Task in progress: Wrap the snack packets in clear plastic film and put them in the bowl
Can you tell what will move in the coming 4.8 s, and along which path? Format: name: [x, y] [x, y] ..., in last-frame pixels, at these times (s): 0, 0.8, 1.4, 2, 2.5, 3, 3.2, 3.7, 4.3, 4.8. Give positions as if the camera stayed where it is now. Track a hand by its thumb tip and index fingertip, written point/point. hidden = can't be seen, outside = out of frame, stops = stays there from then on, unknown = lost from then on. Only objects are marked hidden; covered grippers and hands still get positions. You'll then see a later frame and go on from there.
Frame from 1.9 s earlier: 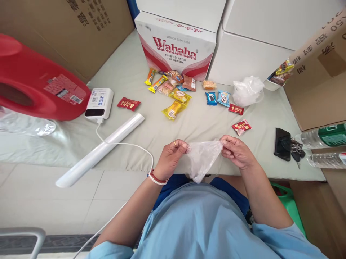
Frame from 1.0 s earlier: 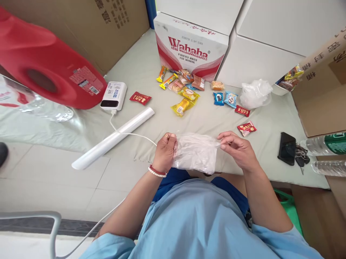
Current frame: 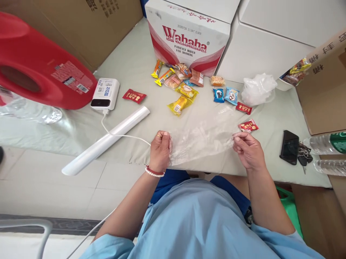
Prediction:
clear plastic film sheet: [201, 143] [200, 153] [206, 142] [199, 149] [200, 148] [208, 143] [208, 142] [204, 139] [207, 140] [210, 140]
left hand: [169, 130]/[168, 139] [193, 152]/[196, 150] [181, 133]/[179, 137] [170, 145]/[170, 148] [163, 148]/[158, 140] [184, 130]/[185, 134] [182, 131]/[182, 134] [179, 130]/[173, 123] [190, 138]/[189, 127] [177, 134]/[181, 127]
right hand: [235, 138]/[235, 137] [213, 148]/[206, 152] [235, 167]/[227, 165] [216, 134]/[215, 126] [209, 127]/[210, 125] [228, 124]/[228, 123] [234, 130]/[235, 127] [224, 127]/[224, 121] [225, 128]/[225, 117] [231, 153]/[231, 142]

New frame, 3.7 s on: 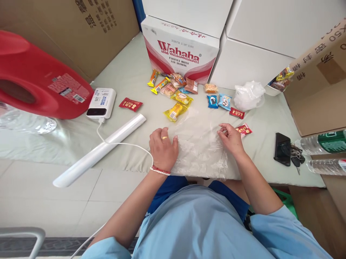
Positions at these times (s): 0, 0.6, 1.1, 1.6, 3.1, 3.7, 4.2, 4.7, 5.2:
clear plastic film sheet: [200, 144] [203, 145] [206, 145] [211, 145] [204, 152] stops
bunch of yellow snack bars: [158, 81] [158, 81] [158, 81] [158, 81] [150, 71] [150, 64] [161, 81] [180, 88] [198, 136]
left hand: [175, 136]/[169, 129] [186, 144]/[185, 133] [173, 141]/[177, 133] [181, 137]/[185, 136] [186, 142]/[186, 130] stops
right hand: [219, 132]/[218, 126] [219, 133]/[219, 122] [226, 157]/[225, 146] [186, 168]/[185, 155] [161, 77]/[159, 74] [161, 74]/[161, 70] [171, 87]/[170, 83] [190, 100]/[189, 96] [202, 134]/[205, 135]

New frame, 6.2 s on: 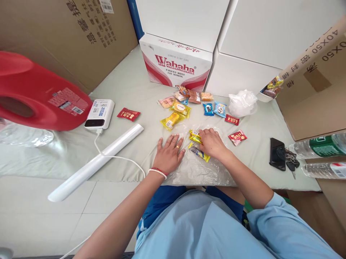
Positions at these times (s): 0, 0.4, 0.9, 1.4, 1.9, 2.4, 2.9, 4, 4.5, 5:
clear plastic film sheet: [200, 162] [200, 162] [200, 162] [200, 162] [200, 162] [200, 162] [200, 162] [200, 143] [199, 140] [199, 140]
bunch of yellow snack bars: [197, 144] [200, 143] [199, 146] [200, 142] [195, 142] [201, 142] [194, 149] [201, 150] [201, 150] [205, 151]
left hand: [184, 150]/[184, 139] [184, 150]/[184, 138] [184, 150]/[182, 137] [184, 150]/[183, 137] [184, 150]/[183, 137] [184, 150]/[183, 138] [182, 149]/[183, 138] [177, 152]/[175, 153] [175, 134]/[175, 132] [200, 148]/[202, 148]
right hand: [201, 143]/[199, 135] [205, 144]/[200, 132] [201, 149]/[202, 149] [209, 149]/[208, 147] [198, 149]/[197, 140] [202, 150]/[202, 141] [198, 156]/[196, 146] [230, 160]/[228, 162] [223, 141]/[221, 141] [202, 131]/[203, 123]

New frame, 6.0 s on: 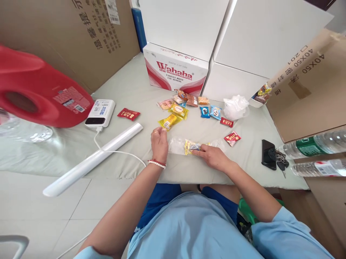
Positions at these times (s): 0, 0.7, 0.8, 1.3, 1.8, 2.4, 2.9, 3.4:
clear plastic film sheet: [187, 147] [201, 144] [203, 147] [202, 146] [191, 145] [194, 140] [205, 145] [205, 153]
bunch of yellow snack bars: [193, 147] [197, 144] [199, 147] [198, 146] [190, 146] [193, 139] [204, 145] [204, 154]
right hand: [202, 155]/[192, 153] [207, 154]/[200, 153] [213, 146]/[209, 142] [212, 144]/[212, 145] [198, 144]/[194, 145] [210, 145]/[201, 145] [210, 150]/[208, 146] [211, 159]/[206, 154]

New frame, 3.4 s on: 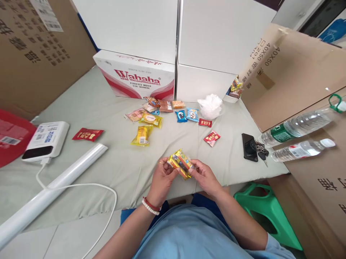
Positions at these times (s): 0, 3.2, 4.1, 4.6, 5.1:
clear plastic film sheet: [181, 164] [236, 85] stops
bunch of yellow snack bars: [181, 164] [236, 85] stops
clear plastic film sheet: hidden [217, 98] [162, 175] [165, 170] [177, 171]
left hand: [182, 167]/[172, 160] [153, 180]/[156, 175] [161, 176]/[161, 179] [150, 176]/[150, 177] [169, 179]/[173, 179]
right hand: [188, 169]/[184, 163] [220, 94]/[222, 94] [171, 173]/[177, 172] [178, 168]/[183, 165] [182, 163]/[185, 168]

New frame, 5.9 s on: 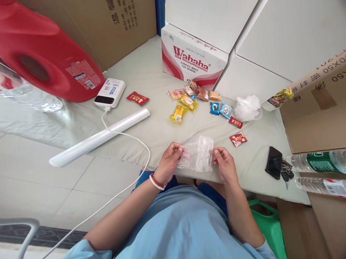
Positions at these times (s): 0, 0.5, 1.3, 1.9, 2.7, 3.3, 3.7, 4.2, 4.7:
clear plastic film sheet: [197, 154] [194, 157] [196, 150] [196, 163] [185, 153] [188, 150] [195, 147] [201, 150] [200, 151]
left hand: [185, 147]/[181, 150] [181, 147]/[177, 150] [173, 142]/[170, 145] [167, 146]/[166, 142] [179, 133]/[177, 136] [154, 153]/[152, 147] [182, 134]/[179, 136] [182, 137]/[183, 133] [185, 145]/[187, 134]
right hand: [215, 150]/[214, 151] [207, 151]/[207, 154] [225, 147]/[226, 149] [216, 149]/[214, 149] [196, 146]/[192, 148] [221, 168]/[216, 164] [212, 138]/[212, 139] [227, 136]/[229, 131] [224, 184]/[221, 187]

